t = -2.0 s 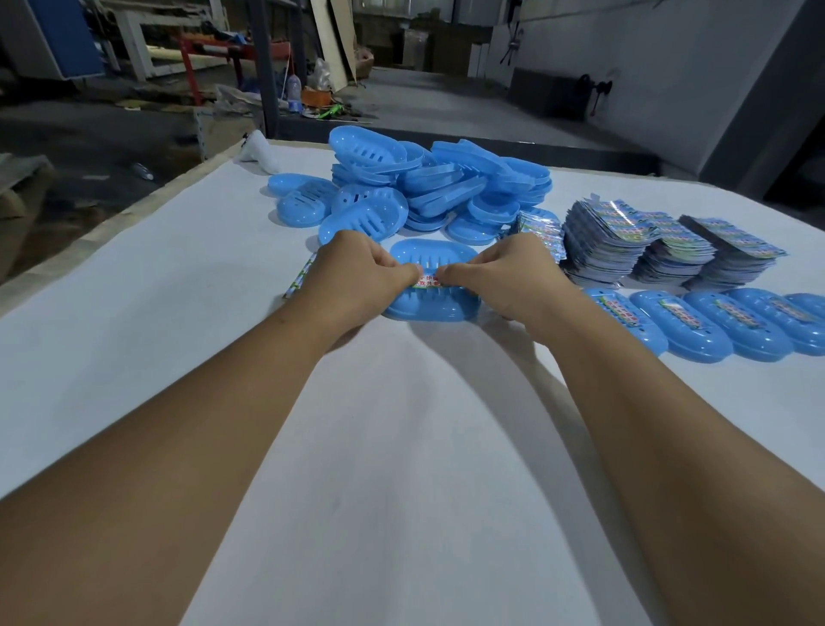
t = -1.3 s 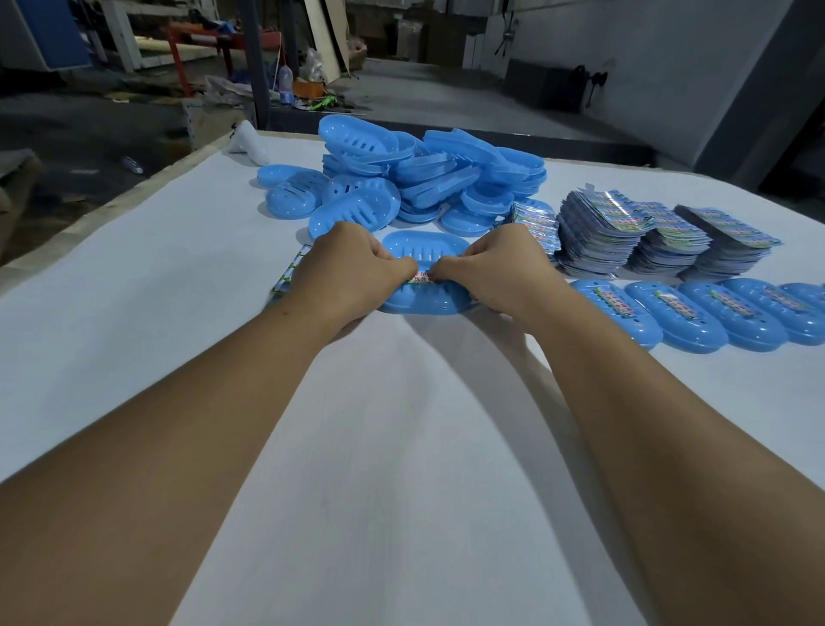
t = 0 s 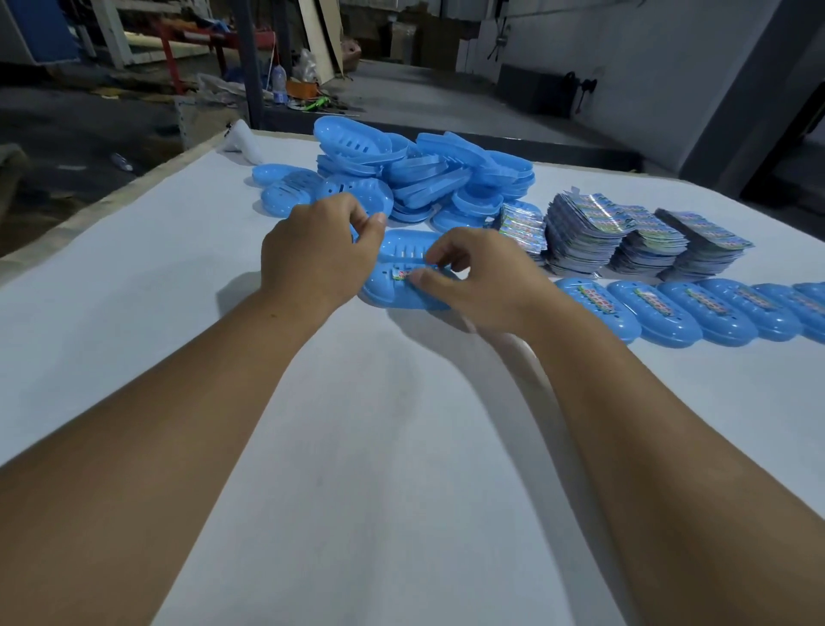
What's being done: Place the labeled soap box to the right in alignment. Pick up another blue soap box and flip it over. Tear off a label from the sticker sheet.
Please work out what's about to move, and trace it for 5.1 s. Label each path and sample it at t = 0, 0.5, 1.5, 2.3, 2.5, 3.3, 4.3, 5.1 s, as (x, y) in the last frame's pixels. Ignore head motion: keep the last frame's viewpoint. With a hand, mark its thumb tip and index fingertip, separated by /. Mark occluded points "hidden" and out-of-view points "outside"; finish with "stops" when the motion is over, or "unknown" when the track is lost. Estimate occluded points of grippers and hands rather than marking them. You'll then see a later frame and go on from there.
blue soap box: (406, 285) (460, 301) (582, 295) (596, 309) stops
blue soap box: (410, 245) (410, 245) (410, 245) (406, 250) (424, 265) (395, 289) stops
sticker sheet: (286, 266) (286, 266) (286, 266) (286, 266) (286, 266) hidden (380, 232) (408, 229)
colorful label: (404, 275) (474, 298) hidden (595, 299) stops
colorful label: hidden hidden hidden hidden hidden hidden (385, 246) (411, 244)
colorful label: hidden hidden hidden hidden hidden hidden (390, 274) (410, 272)
left hand: (377, 208)/(356, 233) (384, 224)/(363, 241) (386, 239)/(370, 255) (407, 279)/(410, 205) (429, 307)/(432, 224) (378, 247)/(357, 222) (366, 202)/(360, 214) (398, 236)/(379, 210)
right hand: (413, 274)/(429, 268) (437, 312)/(469, 278) (543, 281)/(551, 259) (436, 237)/(427, 243) (457, 219)/(436, 242) (455, 223)/(468, 266) (400, 239)/(413, 221) (406, 239)/(416, 257)

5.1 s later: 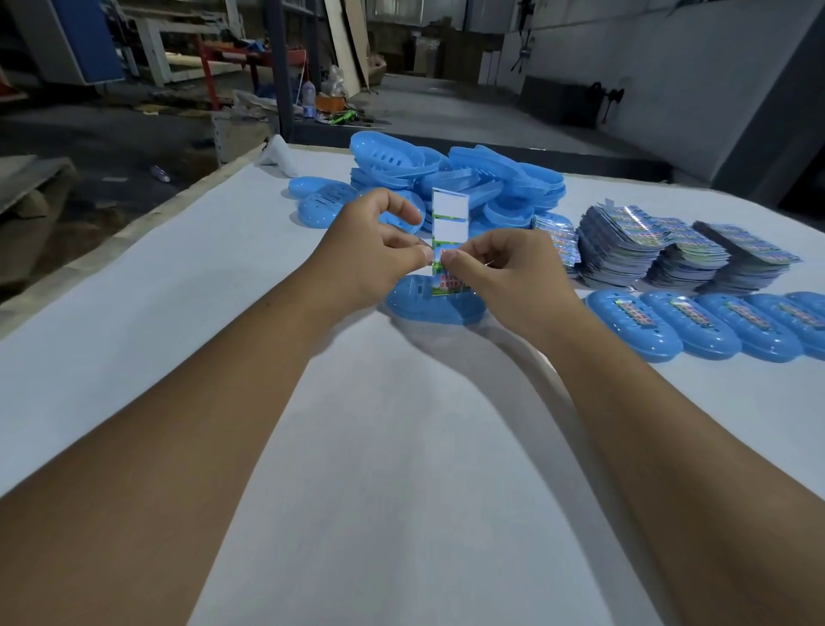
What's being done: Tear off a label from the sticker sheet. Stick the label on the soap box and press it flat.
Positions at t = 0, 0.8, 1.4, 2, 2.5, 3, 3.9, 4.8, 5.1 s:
sticker sheet: (449, 241) (419, 254) (354, 286) hidden hidden hidden hidden hidden hidden
colorful label: (449, 256) (457, 253) (465, 248) (451, 262) (450, 251) (453, 257) (436, 286) stops
colorful label: (447, 283) (417, 284) (351, 304) hidden hidden hidden hidden hidden hidden
left hand: (436, 248)/(418, 222) (391, 247)/(386, 233) (334, 263)/(317, 254) (449, 250)/(449, 261) (450, 234)/(441, 252) (435, 242)/(432, 260) (432, 278)/(405, 293) (432, 277)/(409, 289) (436, 274)/(405, 273)
right hand: (443, 251)/(453, 268) (473, 247)/(475, 270) (483, 244)/(483, 264) (459, 259)/(463, 278) (453, 240)/(449, 255) (469, 248)/(477, 275) (443, 277)/(459, 297) (439, 277)/(464, 295) (436, 279)/(467, 293)

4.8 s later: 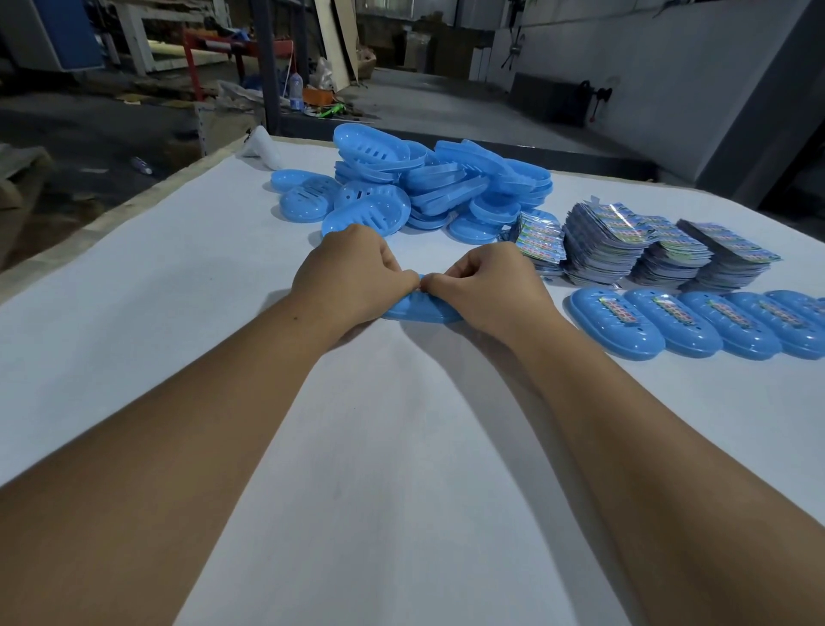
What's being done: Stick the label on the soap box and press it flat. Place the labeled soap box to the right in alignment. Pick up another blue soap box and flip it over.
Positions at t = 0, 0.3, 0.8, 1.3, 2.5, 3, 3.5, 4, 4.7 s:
blue soap box: (420, 303) (421, 304) (416, 296) (438, 297) (616, 322) stops
blue soap box: (355, 219) (355, 219) (355, 219) (355, 219) (355, 219) (355, 219) (363, 228) (407, 232) (432, 281)
colorful label: (420, 285) (421, 286) (416, 285) (440, 291) (612, 311) stops
left hand: (416, 274)/(392, 285) (419, 271)/(387, 269) (373, 237)/(361, 235) (379, 236)/(366, 231) (387, 242)/(373, 245) (364, 250)/(343, 214) (358, 248)/(346, 248) (393, 201)/(387, 225) (434, 290)/(428, 252)
right hand: (422, 274)/(447, 292) (418, 276)/(451, 290) (465, 250)/(460, 257) (410, 299)/(425, 260) (549, 287)/(545, 285) (456, 286)/(452, 290) (451, 281)/(448, 281) (446, 273)/(473, 206) (441, 303)/(455, 256)

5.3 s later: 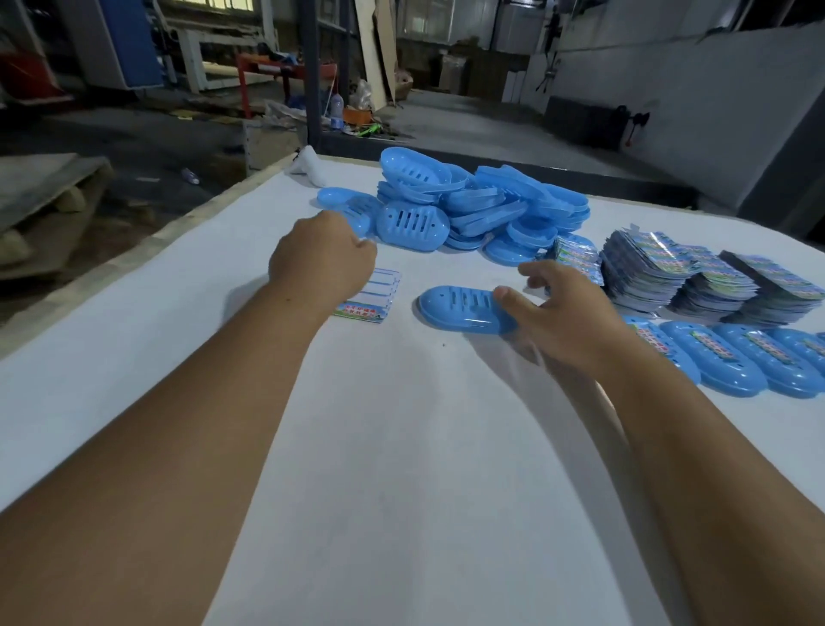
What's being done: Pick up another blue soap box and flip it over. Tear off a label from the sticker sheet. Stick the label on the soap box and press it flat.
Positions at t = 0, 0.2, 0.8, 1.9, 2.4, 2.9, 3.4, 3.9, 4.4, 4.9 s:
sticker sheet: (369, 296) (369, 298) (354, 288) (484, 247) (484, 251) (485, 251) (436, 259) (376, 289) hidden hidden
colorful label: (360, 311) (365, 313) (351, 312) (473, 281) (472, 283) (471, 282) (496, 273) (493, 272) (480, 278) (476, 272)
left hand: (366, 234)/(346, 247) (399, 279)/(345, 266) (378, 291)/(345, 244) (453, 267)/(447, 233) (458, 271)/(455, 238) (461, 273)/(453, 241) (402, 259)/(402, 242) (348, 279)/(332, 263) (481, 275)/(480, 283) (482, 259)/(468, 275)
right hand: (498, 285)/(519, 264) (495, 288)/(514, 269) (490, 289)/(506, 272) (493, 269)/(517, 255) (481, 279)/(488, 290) (476, 276)/(479, 294) (506, 269)/(504, 282) (506, 267)/(504, 281) (483, 274)/(496, 297) (482, 257)/(476, 282)

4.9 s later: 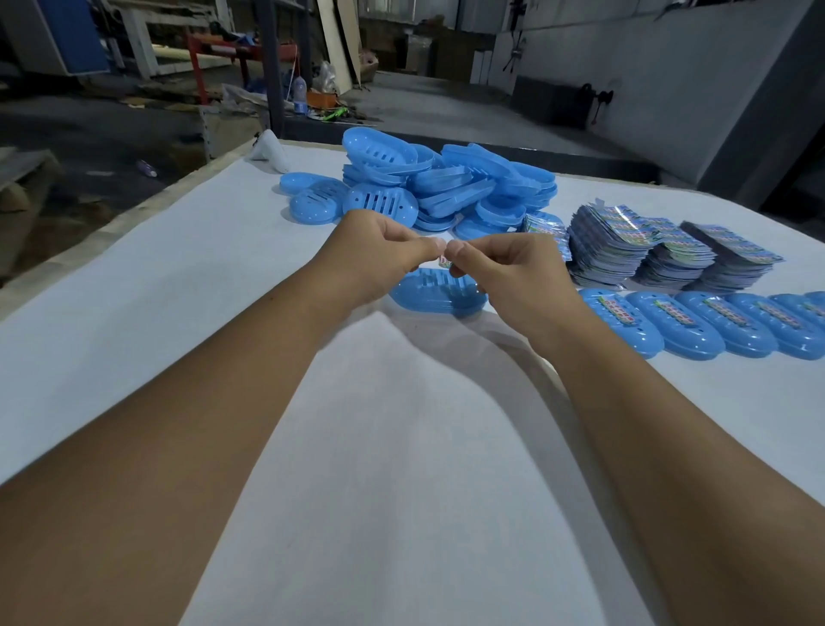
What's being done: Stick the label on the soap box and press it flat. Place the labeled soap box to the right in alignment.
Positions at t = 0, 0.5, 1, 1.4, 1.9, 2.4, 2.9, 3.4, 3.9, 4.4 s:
blue soap box: (438, 292) (438, 292) (438, 292) (442, 295) (442, 295) (442, 296) (444, 296) (433, 290) (498, 301) (576, 311)
colorful label: (443, 252) (447, 255) (444, 272) (440, 278) (440, 279) (441, 280) (440, 281) (438, 281) (500, 292) hidden
left hand: (449, 237)/(436, 255) (427, 248)/(422, 266) (439, 260)/(419, 281) (434, 266)/(407, 283) (431, 269)/(405, 285) (432, 270)/(408, 287) (439, 262)/(411, 257) (391, 211)/(377, 229) (408, 233)/(392, 244) (409, 239)/(394, 247)
right hand: (449, 235)/(445, 262) (467, 252)/(474, 279) (454, 256)/(478, 287) (444, 271)/(475, 296) (445, 274)/(475, 289) (443, 274)/(470, 299) (437, 269)/(469, 260) (430, 293)/(428, 245) (472, 299)/(494, 278) (544, 306)/(557, 283)

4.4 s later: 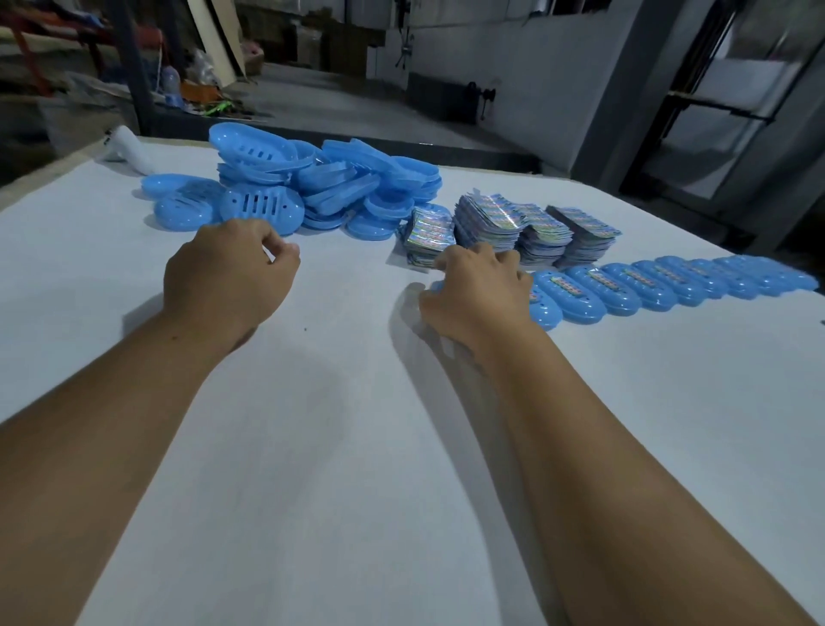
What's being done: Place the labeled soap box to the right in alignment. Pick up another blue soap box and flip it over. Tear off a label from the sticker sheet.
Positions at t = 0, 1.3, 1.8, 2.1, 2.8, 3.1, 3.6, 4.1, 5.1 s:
blue soap box: (458, 294) (497, 303) stops
blue soap box: (262, 208) (264, 209) (266, 220) (313, 258) (329, 291) (336, 299) (340, 301) (331, 302) (331, 302)
sticker sheet: hidden (428, 223) (428, 223) (428, 223) (428, 223) (426, 225) (428, 220) (323, 224) (319, 270)
left hand: (289, 238)/(275, 248) (259, 205)/(209, 183) (251, 193)/(237, 191) (283, 223)/(287, 227) (334, 318)/(333, 244) (339, 318)/(335, 253) (341, 290)/(333, 267) (274, 210)/(306, 257) (283, 226)/(286, 249)
right hand: (431, 292)/(443, 270) (327, 264)/(323, 251) (340, 258)/(335, 247) (314, 275)/(332, 207) (327, 306)/(343, 261) (426, 249)/(432, 238) (454, 252)/(443, 258) (354, 238)/(349, 234) (347, 243)/(347, 237)

